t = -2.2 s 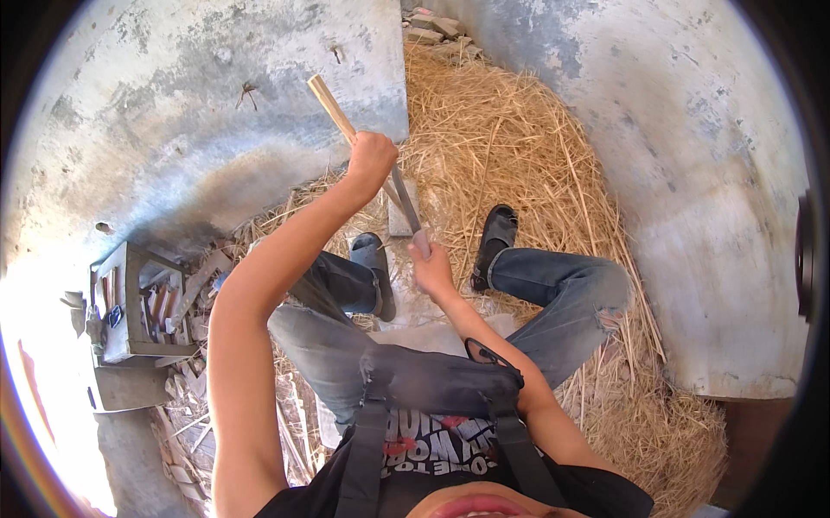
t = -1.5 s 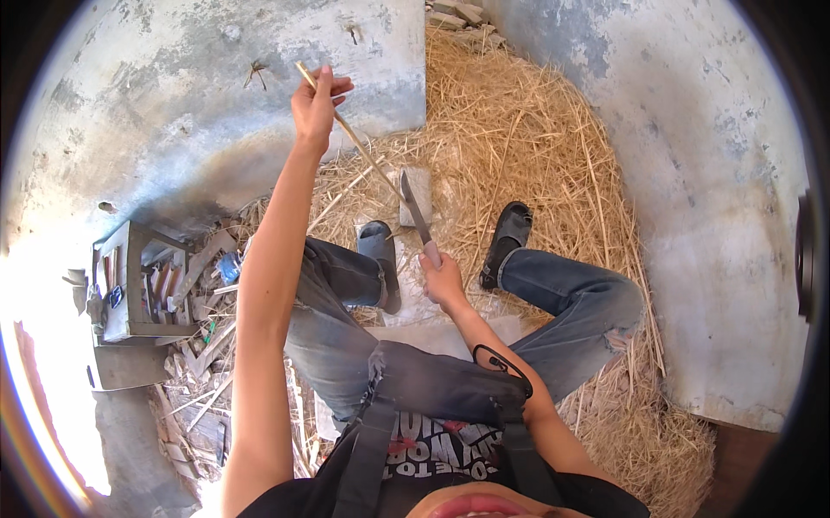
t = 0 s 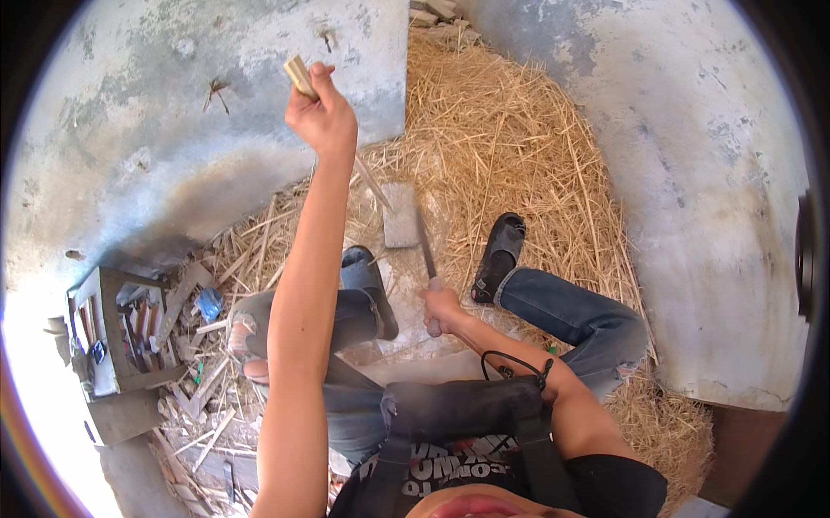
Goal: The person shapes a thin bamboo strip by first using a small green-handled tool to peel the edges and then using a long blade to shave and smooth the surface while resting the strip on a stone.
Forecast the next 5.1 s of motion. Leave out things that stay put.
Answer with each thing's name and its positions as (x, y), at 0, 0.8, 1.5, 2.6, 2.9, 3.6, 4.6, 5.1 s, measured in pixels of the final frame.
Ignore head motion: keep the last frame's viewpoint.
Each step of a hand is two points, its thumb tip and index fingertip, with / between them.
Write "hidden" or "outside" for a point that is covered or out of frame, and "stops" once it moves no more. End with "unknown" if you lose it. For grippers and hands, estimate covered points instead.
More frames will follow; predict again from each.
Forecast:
thin bamboo strip: (355, 161) (352, 170) (384, 183) (369, 166) (366, 166) (384, 178) (391, 175) (400, 170)
long-bladed knife: (427, 256) (556, 80) (484, 191) (435, 238) (472, 176) (453, 228) (437, 253) (465, 204)
left hand: (316, 61)/(331, 69) (301, 81)/(317, 88) (350, 67)/(361, 72) (312, 82)/(342, 98) (307, 83)/(338, 100) (340, 75)/(358, 87) (341, 70)/(361, 80) (365, 60)/(380, 74)
right hand: (421, 271)/(425, 286) (489, 147)/(487, 174) (444, 238)/(446, 251) (433, 258)/(430, 274) (447, 223)/(451, 235) (439, 259)/(447, 269) (435, 275)/(441, 290) (450, 255)/(450, 276)

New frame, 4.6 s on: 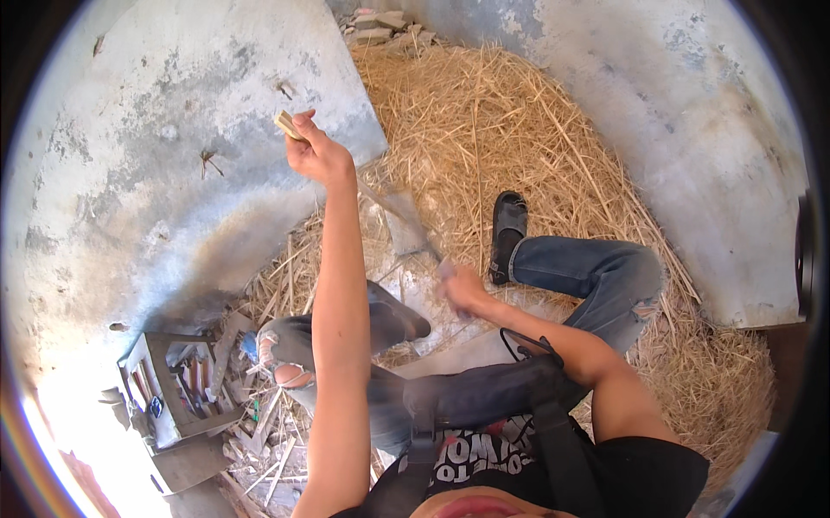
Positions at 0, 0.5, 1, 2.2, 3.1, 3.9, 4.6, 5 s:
thin bamboo strip: (362, 188) (368, 181) (363, 184) (318, 193) (356, 175) (359, 178) (314, 208) (300, 132)
long-bladed knife: (432, 246) (440, 194) (436, 237) (440, 246) (483, 143) (427, 246) (450, 191) (462, 189)
left hand: (291, 118)/(313, 118) (307, 103)/(327, 108) (299, 111)/(318, 117) (251, 154)/(277, 159) (309, 111)/(334, 127) (306, 106)/(329, 120) (347, 200)/(326, 195) (334, 142)/(303, 129)
right hand: (435, 266)/(445, 278) (439, 244)/(445, 262) (430, 263)/(440, 269) (449, 274)/(446, 292) (442, 219)/(449, 228) (440, 263)/(437, 289) (457, 220)/(444, 242) (448, 231)/(449, 235)

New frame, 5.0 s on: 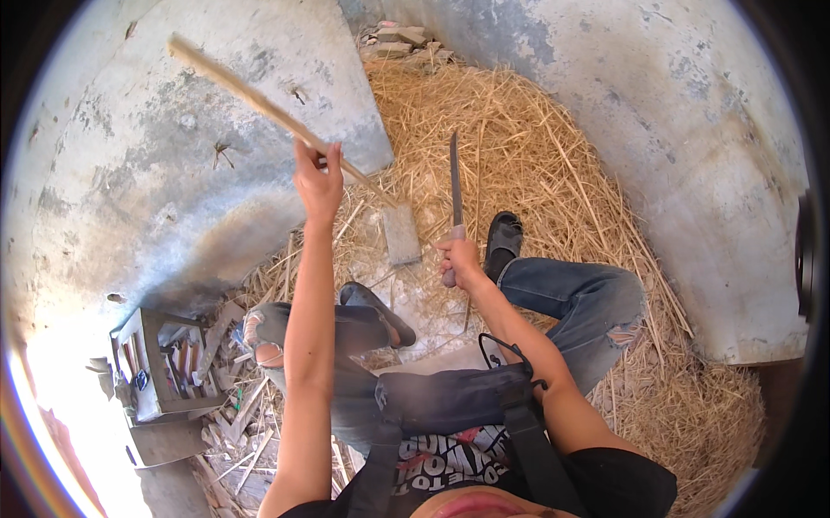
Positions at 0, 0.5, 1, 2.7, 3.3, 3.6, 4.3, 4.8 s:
thin bamboo strip: (306, 136) (385, 83) (432, 64) (322, 172) (336, 171) (344, 175) (356, 178) (381, 168)
long-bladed knife: (456, 205) (446, 221) (418, 240) (430, 238) (404, 203) (425, 164) (458, 135) (401, 121)
left hand: (335, 148)/(309, 133) (371, 107)/(398, 73) (407, 62)/(416, 48) (256, 115)/(299, 114) (284, 107)/(291, 93) (275, 98)/(283, 92) (304, 98)/(291, 87) (393, 243)/(355, 203)
right hand: (439, 243)/(440, 248) (438, 254)/(431, 260) (420, 274)/(420, 287) (433, 277)/(432, 287) (417, 259)/(433, 264) (425, 225)/(443, 236) (425, 197)/(447, 204) (364, 184)/(385, 185)

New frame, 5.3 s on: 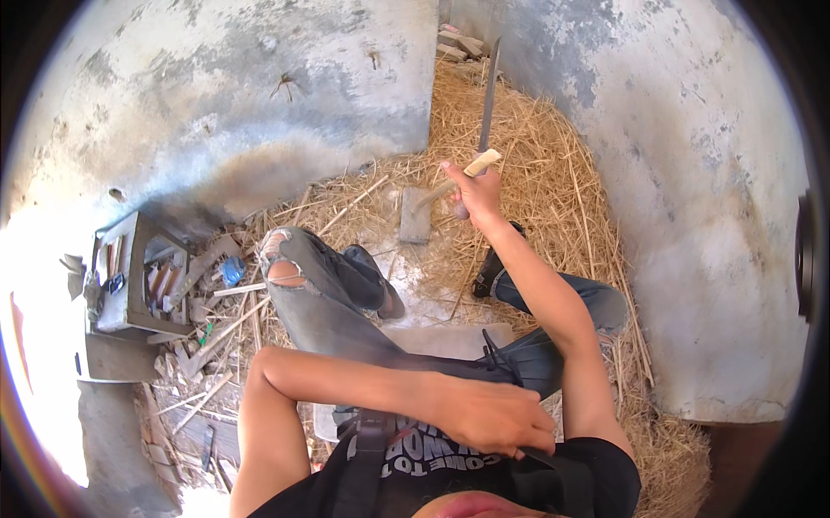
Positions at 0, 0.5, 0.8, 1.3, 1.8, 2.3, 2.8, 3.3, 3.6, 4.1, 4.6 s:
thin bamboo strip: (456, 179) (460, 185) (472, 186) (478, 191) (475, 194) (479, 191) (474, 193) (476, 192) (475, 192) (477, 191) (495, 169)
long-bladed knife: (486, 123) (484, 125) (502, 128) (509, 137) (501, 137) (512, 139) (507, 138) (513, 138) (512, 138) (515, 139) (500, 128)
left hand: (511, 461)/(545, 447) outside outside/(550, 517) outside/(438, 492) outside outside/(455, 477) outside outside/(657, 517) outside/(665, 507) outside/(679, 488) (497, 171)/(501, 135)
right hand: (447, 164)/(461, 173) (456, 170)/(475, 176) (469, 172)/(489, 180) (474, 176)/(495, 186) (467, 182)/(487, 189) (473, 179)/(490, 186) (471, 181)/(489, 189) (475, 178)/(493, 188) (475, 178)/(493, 187) (478, 177)/(494, 184) (462, 176)/(469, 178)

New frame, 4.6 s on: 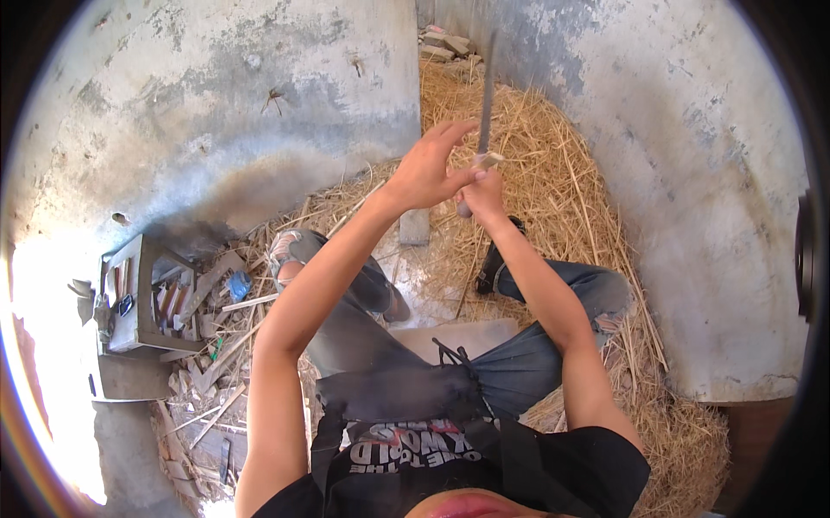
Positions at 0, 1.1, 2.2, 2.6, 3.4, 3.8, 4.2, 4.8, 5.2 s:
thin bamboo strip: (481, 163) (382, 137) (376, 142) (391, 139) (379, 144) (379, 145) (375, 142) (384, 139) (370, 139)
long-bladed knife: (485, 123) (461, 156) (413, 207) (512, 118) (422, 225) (421, 242) (481, 132) (486, 147) (453, 157)
left hand: (480, 165)/(481, 129) (372, 98)/(364, 94) (357, 109)/(358, 103) (378, 107)/(379, 103) (365, 115)/(366, 113) (361, 111)/(362, 109) (354, 107)/(357, 104) (367, 105)/(371, 102) (350, 109)/(353, 107)
right hand: (451, 174)/(459, 175) (421, 201)/(426, 219) (412, 237)/(419, 247) (446, 194)/(450, 209) (422, 257)/(426, 274) (419, 263)/(420, 276) (438, 188)/(441, 202) (435, 206)/(437, 225) (434, 215)/(440, 229)

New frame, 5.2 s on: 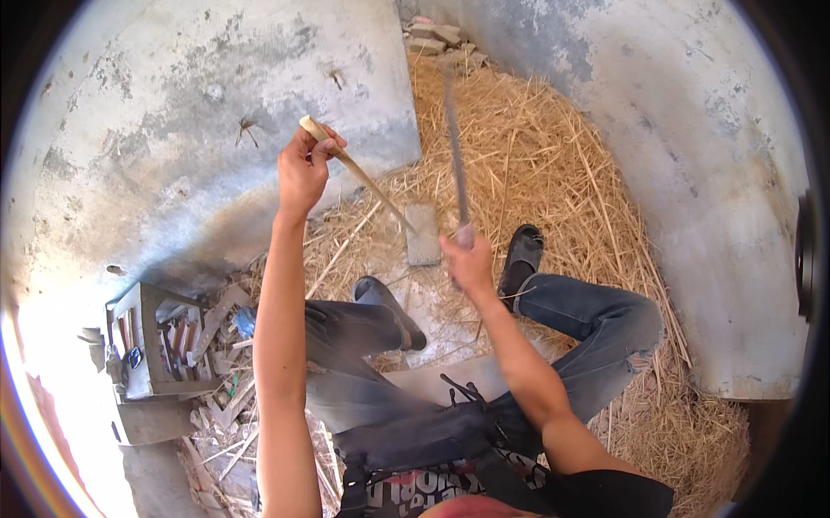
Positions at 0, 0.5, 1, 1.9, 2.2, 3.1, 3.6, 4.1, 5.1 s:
long-bladed knife: (459, 175) (457, 182) (439, 198) (432, 270) (435, 272) stops
left hand: (328, 139)/(332, 135) (345, 141)/(351, 128) (346, 128)/(354, 116) (340, 140)/(346, 128) (334, 140)/(339, 129) (324, 143)/(330, 133) (329, 141)/(335, 131) (341, 137)/(346, 127) (333, 142)/(337, 133)
right hand: (444, 245)/(452, 259) (445, 248)/(449, 259) (435, 255)/(442, 264) (436, 313)/(442, 318) stops

